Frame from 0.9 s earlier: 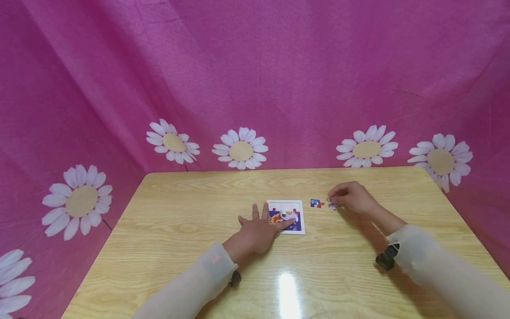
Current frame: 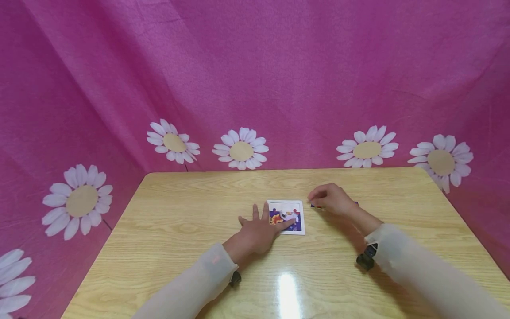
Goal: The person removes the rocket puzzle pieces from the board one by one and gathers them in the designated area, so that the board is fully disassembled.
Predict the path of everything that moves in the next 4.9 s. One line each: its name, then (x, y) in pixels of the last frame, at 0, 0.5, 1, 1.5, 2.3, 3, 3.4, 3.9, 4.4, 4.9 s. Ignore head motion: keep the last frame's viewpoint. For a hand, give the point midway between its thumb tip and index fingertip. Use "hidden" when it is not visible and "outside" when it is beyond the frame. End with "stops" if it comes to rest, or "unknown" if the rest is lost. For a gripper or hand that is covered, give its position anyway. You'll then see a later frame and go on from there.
right hand: (312, 199) (300, 200) (290, 202) (282, 203) (282, 203) (279, 205) stops

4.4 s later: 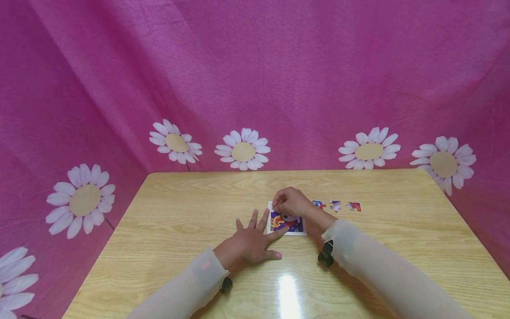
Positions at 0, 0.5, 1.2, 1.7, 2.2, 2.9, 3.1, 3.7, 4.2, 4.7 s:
purple and orange puzzle piece: (276, 217) (276, 217) (276, 216) (276, 215) (281, 215) (295, 214) (299, 216) (311, 219) (318, 220) (320, 223)
right hand: (278, 206) (279, 206) (278, 205) (278, 205) (283, 204) (295, 203) (299, 204) (311, 207) (318, 210) (320, 211)

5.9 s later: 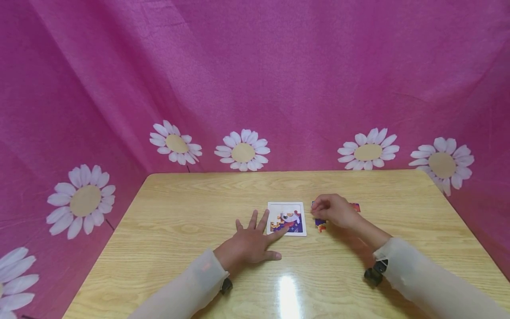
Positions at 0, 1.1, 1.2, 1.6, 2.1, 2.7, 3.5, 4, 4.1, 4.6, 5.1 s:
rocket window puzzle piece: (286, 218) (286, 218) (286, 218) (286, 218) (286, 217) (286, 217) (286, 217) (287, 217) (288, 217) (293, 217) (303, 217)
right hand: (314, 210) (295, 210) (293, 210) (291, 209) (291, 208) (291, 209) (289, 210) (291, 209) (292, 209) (297, 209) (306, 210)

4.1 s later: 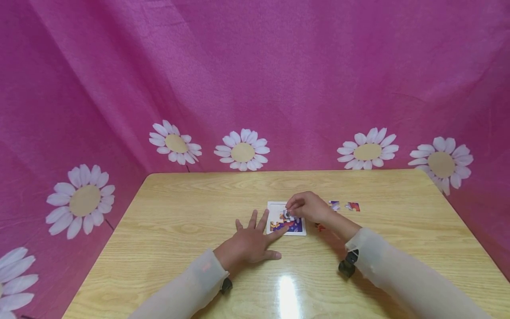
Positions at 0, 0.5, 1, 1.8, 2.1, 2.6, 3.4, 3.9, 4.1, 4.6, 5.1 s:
rocket window puzzle piece: (288, 216) (293, 216) (303, 217) (319, 218) (327, 220) (337, 222) stops
right hand: (292, 209) (297, 209) (306, 209) (321, 212) (328, 214) (338, 216) (340, 217) (340, 216) (339, 216) (336, 215) (326, 212)

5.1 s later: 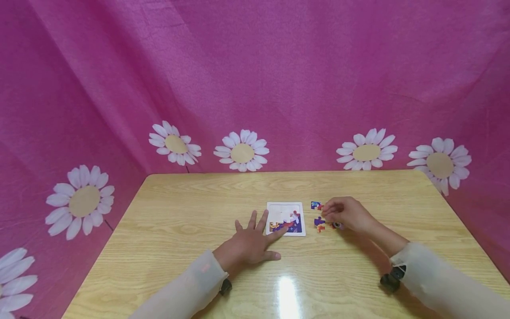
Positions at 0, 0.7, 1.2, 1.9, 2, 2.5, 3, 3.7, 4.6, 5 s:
right hand: (325, 212) (310, 209) (302, 210) (299, 210) stops

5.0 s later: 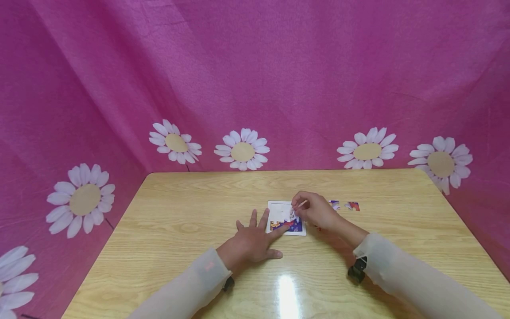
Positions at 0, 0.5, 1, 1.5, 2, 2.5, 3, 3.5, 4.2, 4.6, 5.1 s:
white and purple puzzle piece: (293, 214) (298, 214) (307, 215) (318, 216) (332, 219) (345, 222) (357, 224) (359, 225) stops
right hand: (298, 207) (302, 204) (309, 204) (319, 204) (331, 208) (345, 210) (356, 214) (357, 215) (356, 215) (355, 214) (345, 212)

